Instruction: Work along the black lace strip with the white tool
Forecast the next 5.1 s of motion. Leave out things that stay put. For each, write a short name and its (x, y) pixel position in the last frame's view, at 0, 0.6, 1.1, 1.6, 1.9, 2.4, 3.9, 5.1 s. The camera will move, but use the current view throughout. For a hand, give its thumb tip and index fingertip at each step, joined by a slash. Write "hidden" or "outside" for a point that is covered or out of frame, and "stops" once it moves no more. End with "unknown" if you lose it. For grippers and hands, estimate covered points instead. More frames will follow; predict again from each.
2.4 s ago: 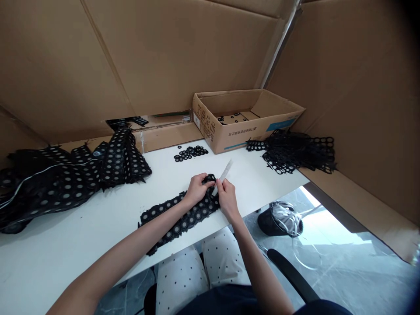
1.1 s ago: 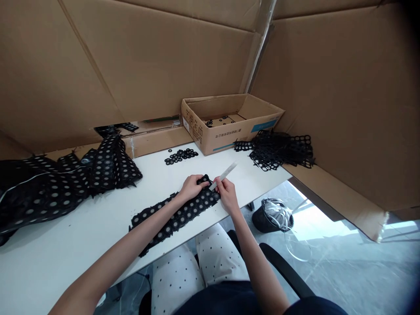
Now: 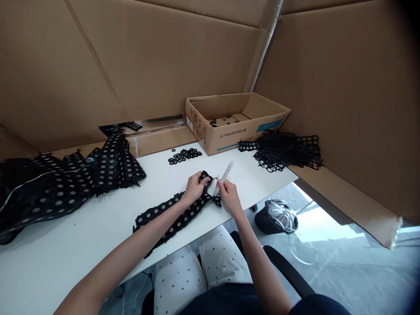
left hand: (208, 177)/(206, 180) (209, 178)/(206, 179) (211, 181)/(212, 171) (216, 185)/(216, 188) (217, 186)/(218, 190) (215, 185)/(217, 188) (215, 183)/(214, 186) (215, 183)/(213, 186)

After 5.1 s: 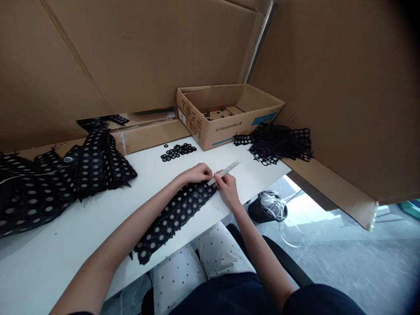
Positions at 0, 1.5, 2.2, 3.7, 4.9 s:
white pen-shaped tool: (224, 172) (238, 173) (230, 173) stops
left hand: (211, 179)/(210, 182) (214, 174)/(212, 180) (207, 187)/(206, 183) (208, 179)/(211, 179) (208, 181)/(209, 184)
right hand: (216, 174)/(214, 179) (231, 172)/(227, 177) (223, 172)/(220, 176) (220, 177)/(217, 179) (221, 177)/(219, 182)

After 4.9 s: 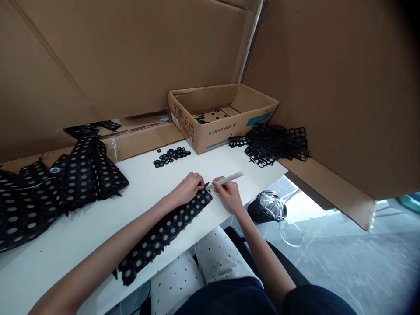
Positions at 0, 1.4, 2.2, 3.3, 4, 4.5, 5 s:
black perforated lace strip: (165, 229) (163, 230) (183, 215) (198, 190) (197, 193) stops
white pen-shaped tool: (226, 180) (222, 189) (238, 178) (216, 190) (202, 190) (199, 194) (192, 200)
left hand: (202, 186)/(203, 189) (203, 192)/(205, 193) (213, 177)/(215, 179) (170, 200)/(165, 179) (167, 204)/(163, 190) (165, 201)/(161, 187) (163, 201)/(158, 185)
right hand: (215, 182)/(213, 188) (213, 189)/(210, 193) (226, 177)/(223, 181) (209, 191)/(214, 188) (199, 189)/(197, 188) (195, 194)/(193, 192) (187, 202)/(184, 199)

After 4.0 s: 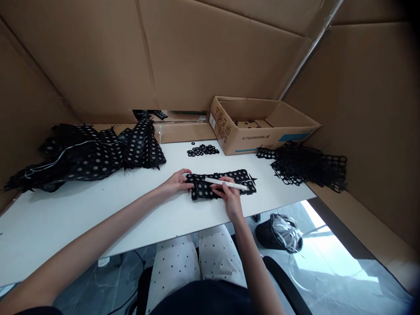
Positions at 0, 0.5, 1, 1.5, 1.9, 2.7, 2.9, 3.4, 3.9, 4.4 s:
white pen-shaped tool: (226, 184) (223, 186) (217, 188) (212, 191) (222, 187) (214, 190) (214, 189) (210, 191) (210, 191) (214, 190)
left hand: (196, 185)/(193, 174) (194, 182)/(192, 171) (192, 182)/(190, 169) (192, 188)/(190, 171) (193, 191)/(187, 173) (190, 188)/(184, 174) (190, 188)/(184, 173) (189, 187)/(184, 173) (186, 184)/(181, 171) (188, 182)/(184, 167)
right hand: (224, 182)/(222, 181) (221, 184)/(218, 183) (213, 188)/(210, 186) (208, 191)/(206, 189) (218, 186)/(215, 185) (210, 190)/(208, 189) (211, 189)/(209, 188) (204, 193)/(202, 191) (208, 191)/(204, 189) (210, 188)/(208, 188)

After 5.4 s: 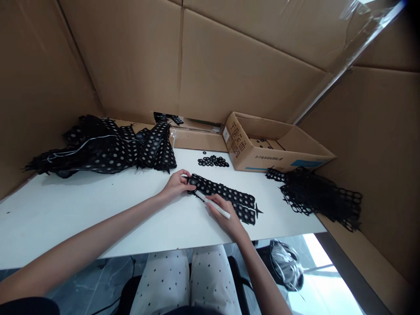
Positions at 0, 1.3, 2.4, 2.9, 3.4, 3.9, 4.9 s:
black perforated lace strip: (221, 198) (212, 188) stops
white pen-shaped tool: (213, 204) (221, 196) (212, 190) (208, 195) (202, 195) (214, 191) (212, 193)
left hand: (197, 187)/(190, 178) (188, 175)/(184, 168) (189, 177)/(187, 170) (190, 177)/(184, 171) (190, 177)/(184, 171) (190, 175)/(185, 171) (190, 172)/(182, 167)
right hand: (209, 205)/(206, 202) (214, 196)/(213, 191) (205, 190)/(204, 187) (201, 193)/(196, 191) (196, 196)/(194, 196) (204, 190)/(205, 190) (204, 191)/(204, 192)

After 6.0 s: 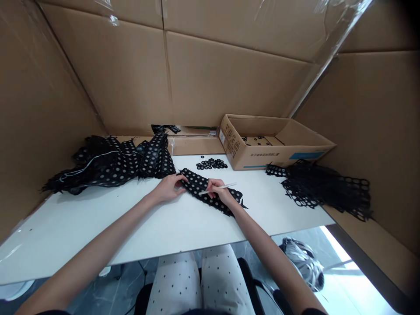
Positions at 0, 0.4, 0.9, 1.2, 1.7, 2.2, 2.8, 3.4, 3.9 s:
white pen-shaped tool: (217, 189) (217, 193) (218, 192) (218, 195) (215, 198) (223, 194) (224, 195) (221, 198) (229, 195)
left hand: (186, 190)/(188, 183) (183, 187)/(187, 172) (192, 194)/(195, 194) (194, 194)/(194, 195) (194, 194)/(192, 197) (194, 194)/(192, 196) (199, 197)/(198, 199) stops
right hand: (210, 189)/(210, 191) (208, 194)/(208, 194) (209, 193)/(210, 195) (208, 194)/(209, 196) (206, 196)/(206, 199) (214, 193)/(212, 194) (216, 194)/(215, 197) (212, 197)/(212, 200) (221, 195)/(220, 197)

